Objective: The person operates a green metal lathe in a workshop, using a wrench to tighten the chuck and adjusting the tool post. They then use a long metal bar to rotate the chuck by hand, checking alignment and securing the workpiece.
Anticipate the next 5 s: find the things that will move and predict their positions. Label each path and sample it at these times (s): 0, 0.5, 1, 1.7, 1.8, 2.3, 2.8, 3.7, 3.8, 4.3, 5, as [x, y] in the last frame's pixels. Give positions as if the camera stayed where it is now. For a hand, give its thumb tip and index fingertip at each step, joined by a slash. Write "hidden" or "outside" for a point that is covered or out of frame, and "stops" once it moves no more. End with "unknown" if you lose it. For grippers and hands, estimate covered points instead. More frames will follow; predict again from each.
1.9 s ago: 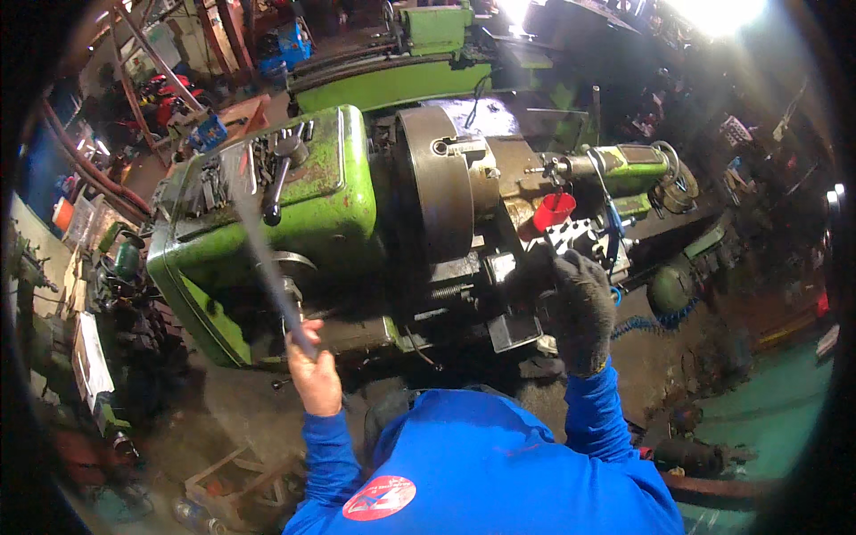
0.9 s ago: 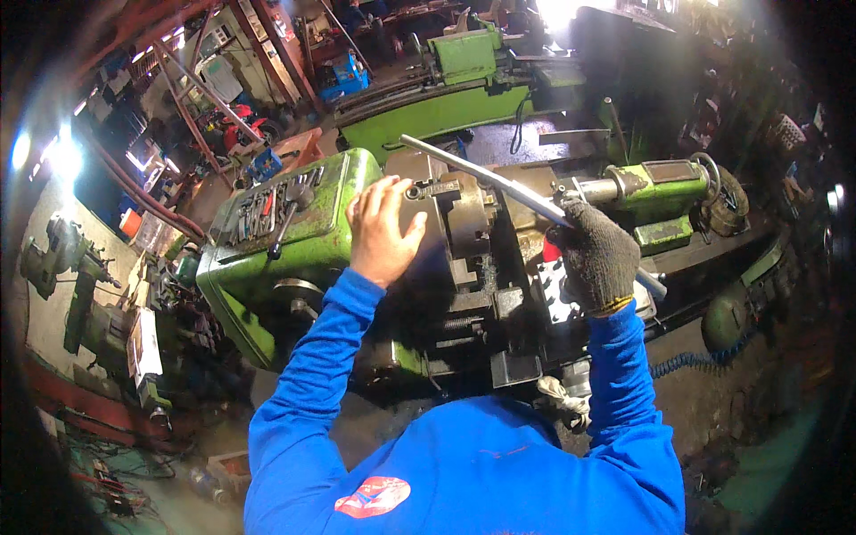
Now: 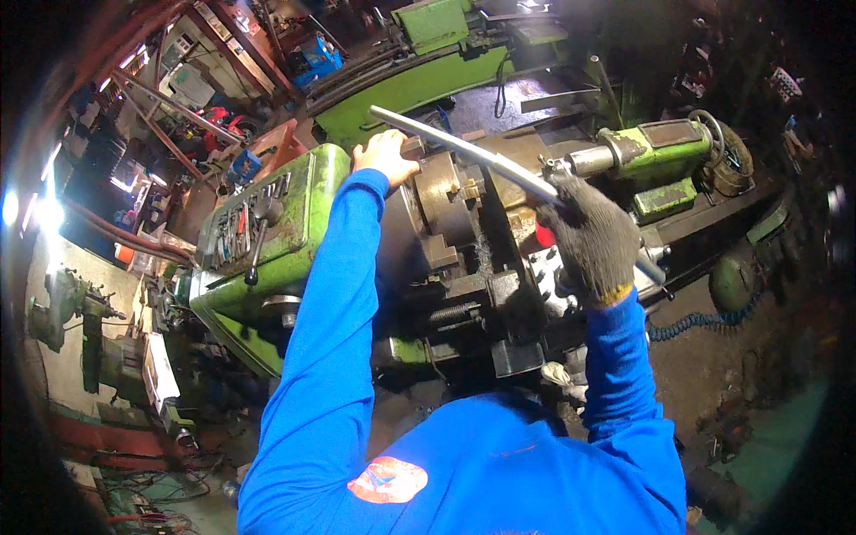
chuck key with long steel pipe handle: [524, 178] [483, 156] [486, 182] [485, 187] [490, 181] [517, 198] [532, 204] [486, 187] [486, 189] [475, 233] [483, 205]
left hand: [416, 168]/[401, 139] [420, 188]/[405, 151] [430, 214]/[416, 191] [448, 232]/[428, 206] [451, 241]/[431, 211] [461, 284]/[448, 255] [429, 188]/[404, 153] [440, 197]/[417, 152] [441, 184]/[424, 143] [450, 179]/[431, 172] [460, 199]/[449, 162]
right hand: [544, 211]/[557, 184] [495, 174]/[503, 163] [497, 200]/[502, 187] [501, 211]/[509, 194] [504, 207]/[515, 186] [541, 242]/[554, 217] [558, 244]/[568, 217] [492, 200]/[500, 190] [492, 203]/[500, 192] [535, 350]/[547, 307] [536, 303]/[553, 282]

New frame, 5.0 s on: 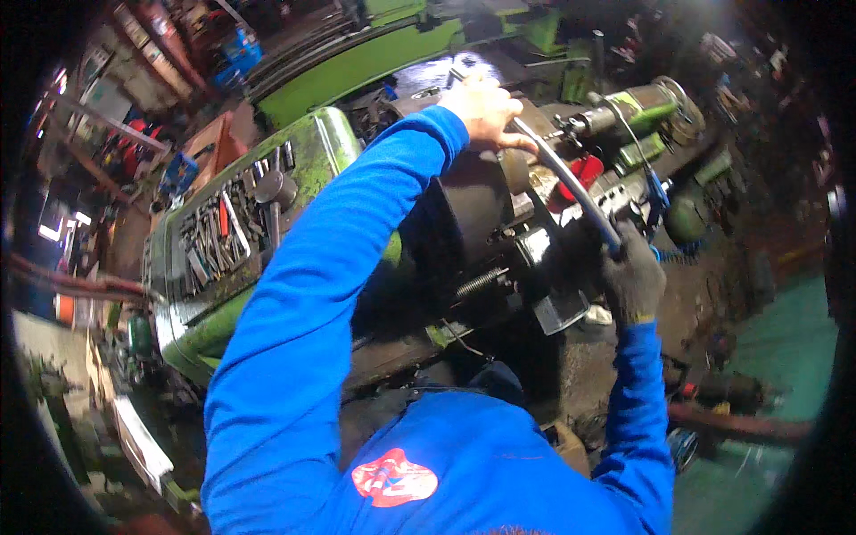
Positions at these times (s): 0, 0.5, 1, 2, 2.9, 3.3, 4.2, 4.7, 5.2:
chuck key with long steel pipe handle: [554, 160] [565, 134] [554, 117] [543, 93] [500, 109] [432, 96] [509, 65] stops
small hollow steel sleeve: hidden hidden hidden hidden hidden hidden [489, 156] [508, 158] [537, 205]
left hand: [532, 155]/[501, 119] [518, 112]/[485, 89] [497, 93]/[465, 76] [468, 76]/[453, 76] [505, 81]/[465, 85] [465, 105]/[437, 81] [475, 87]/[451, 88] [475, 85]/[453, 89] [483, 80]/[460, 84]
right hand: [614, 247]/[627, 225] [630, 196]/[643, 199] [630, 173]/[639, 170] [622, 142]/[630, 140] [605, 98]/[609, 85] [546, 214]/[541, 207] [491, 159]/[490, 154] [516, 146]/[513, 151] [536, 215]/[539, 208]

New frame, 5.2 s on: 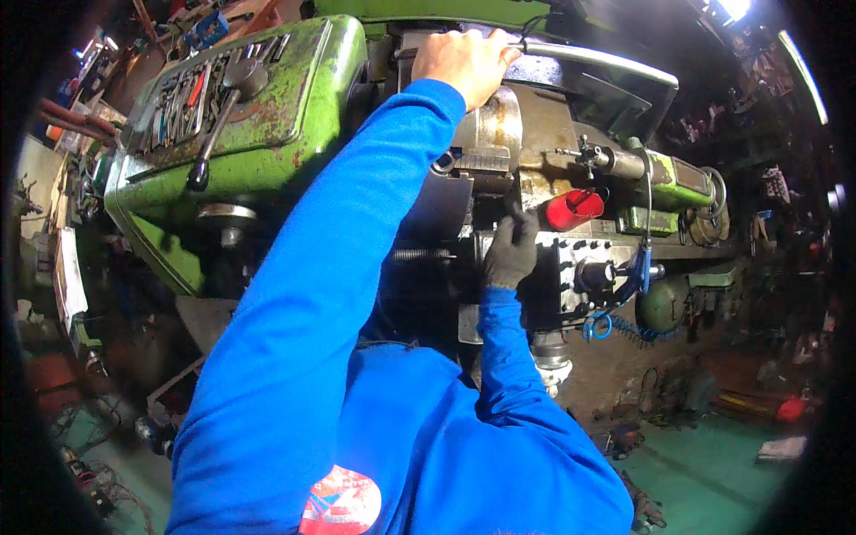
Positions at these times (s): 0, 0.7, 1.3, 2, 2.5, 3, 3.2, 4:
chuck key with long steel pipe handle: [551, 49] [552, 49] [557, 54] [563, 58] [547, 52] [472, 65] [483, 66] [482, 69]
small hollow steel sleeve: [515, 209] [493, 232] [494, 235] [476, 245] [486, 263] [448, 288] [440, 288] [449, 254]
left hand: [515, 52]/[489, 46] [513, 55]/[487, 47] [511, 56]/[486, 46] [514, 56]/[488, 47] [505, 56]/[477, 43] [498, 48]/[469, 33] stops
right hand: [508, 217]/[516, 213] [492, 247]/[497, 232] [488, 247]/[496, 235] [474, 254]/[480, 238] [467, 271]/[477, 261] [439, 307]/[434, 273] [433, 305]/[426, 274] [451, 268]/[455, 251]

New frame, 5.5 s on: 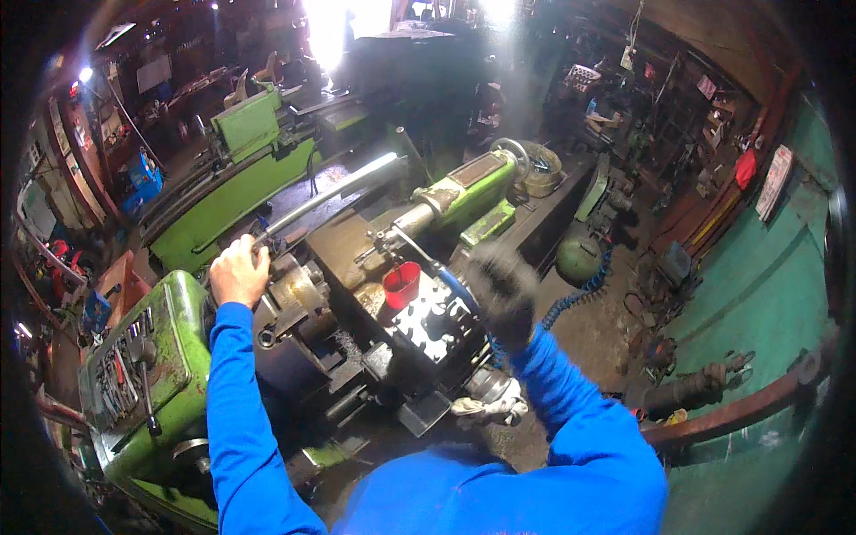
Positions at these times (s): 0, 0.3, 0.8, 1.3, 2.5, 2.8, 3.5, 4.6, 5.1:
chuck key with long steel pipe handle: [308, 207] [311, 204] [312, 203] [288, 190] [272, 167] [263, 171] [268, 171] [315, 218] [311, 225]
left hand: [262, 250]/[247, 248] [263, 248]/[248, 246] [263, 245]/[248, 242] [258, 226]/[245, 210] [246, 207]/[225, 191] [240, 209]/[219, 193] [230, 216]/[212, 203] [282, 244]/[269, 233] [288, 245]/[277, 234]
right hand: [470, 269]/[470, 256] [591, 128]/[603, 126] [543, 350]/[541, 355] [531, 417]/[542, 412] [571, 489]/[570, 491] [572, 489]/[569, 492] [590, 493]/[590, 497] [388, 369]/[380, 355] [386, 352]/[385, 338]

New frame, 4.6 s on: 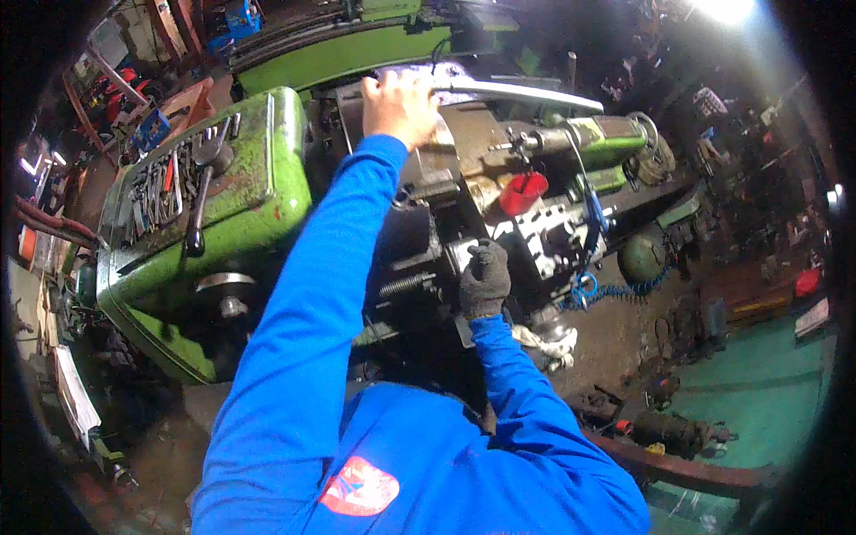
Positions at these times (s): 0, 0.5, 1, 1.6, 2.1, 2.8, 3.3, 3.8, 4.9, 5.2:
chuck key with long steel pipe handle: [484, 88] [480, 92] [475, 91] [473, 93] [480, 90] [484, 98] [482, 102] [477, 108] [486, 122] [479, 104]
large round steel lathe chuck: [408, 181] [402, 170] [406, 181] [399, 188] [407, 182] [411, 174] [410, 179] [400, 180] [391, 159] [390, 151]
small hollow steel sleeve: [479, 250] [476, 244] [482, 226] [518, 220] [488, 233] [498, 248] [488, 220] [483, 223] [473, 182] [467, 169]
left hand: [437, 97]/[425, 82] [445, 101]/[435, 86] [426, 102]/[416, 85] [413, 103]/[403, 87] [431, 101]/[421, 86] [447, 104]/[441, 82] [444, 109]/[437, 92] [414, 114]/[409, 96] [429, 129]/[424, 119] [428, 121]/[426, 103]
right hand: [474, 267]/[475, 250] [471, 250]/[477, 238] [467, 237]/[502, 197] [505, 230]/[529, 185] [506, 228]/[485, 223] [508, 267]/[494, 266] [494, 255]/[487, 227] [473, 229]/[497, 192] [481, 185]/[486, 175] [472, 169]/[482, 162]

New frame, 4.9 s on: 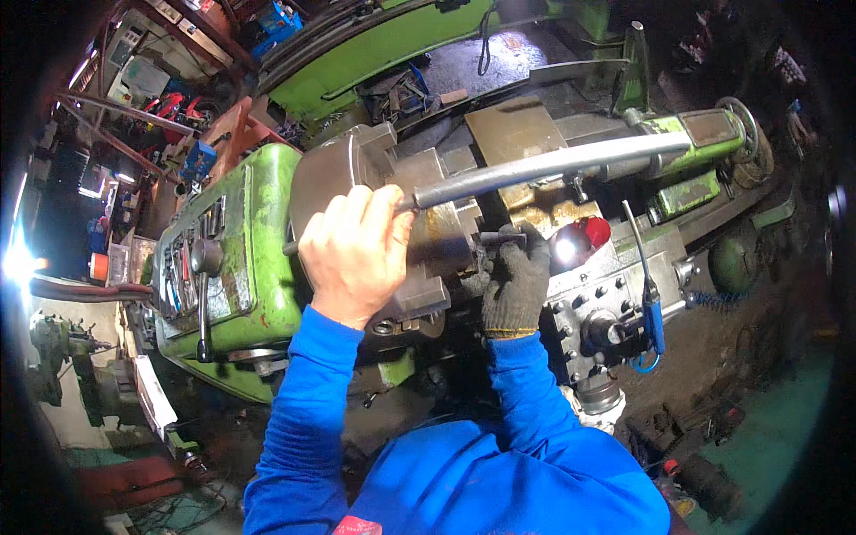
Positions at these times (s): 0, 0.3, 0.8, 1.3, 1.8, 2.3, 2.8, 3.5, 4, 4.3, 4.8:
chuck key with long steel pipe handle: [492, 177] [476, 152] [456, 132] [448, 110] [460, 149] [458, 148] [460, 157] [470, 196] [457, 157] [454, 149] [444, 124]
large round steel lathe chuck: [377, 234] [369, 217] [375, 205] [375, 205] [366, 202] stops
small hollow steel sleeve: [500, 238] [500, 208] [495, 197] [502, 200] [502, 204] [500, 200] [501, 202] [502, 205] [499, 201] [496, 198] [492, 198]
left hand: [400, 210]/[391, 194] [400, 195]/[390, 170] [393, 165]/[385, 149] [391, 152]/[378, 141] [394, 189]/[383, 172] [398, 187]/[386, 172] [401, 194]/[389, 177] [408, 232]/[395, 211] [399, 191]/[385, 178] [396, 183]/[383, 169] [387, 160]/[378, 147]
right hand: [508, 243]/[520, 224] [505, 210]/[521, 194] [498, 196]/[514, 183] [512, 196]/[518, 192] [496, 209]/[509, 197] [494, 224]/[503, 193] [488, 220]/[504, 189] [487, 230]/[505, 201] [495, 217]/[502, 191] [499, 213]/[500, 190] [495, 198]/[501, 188]

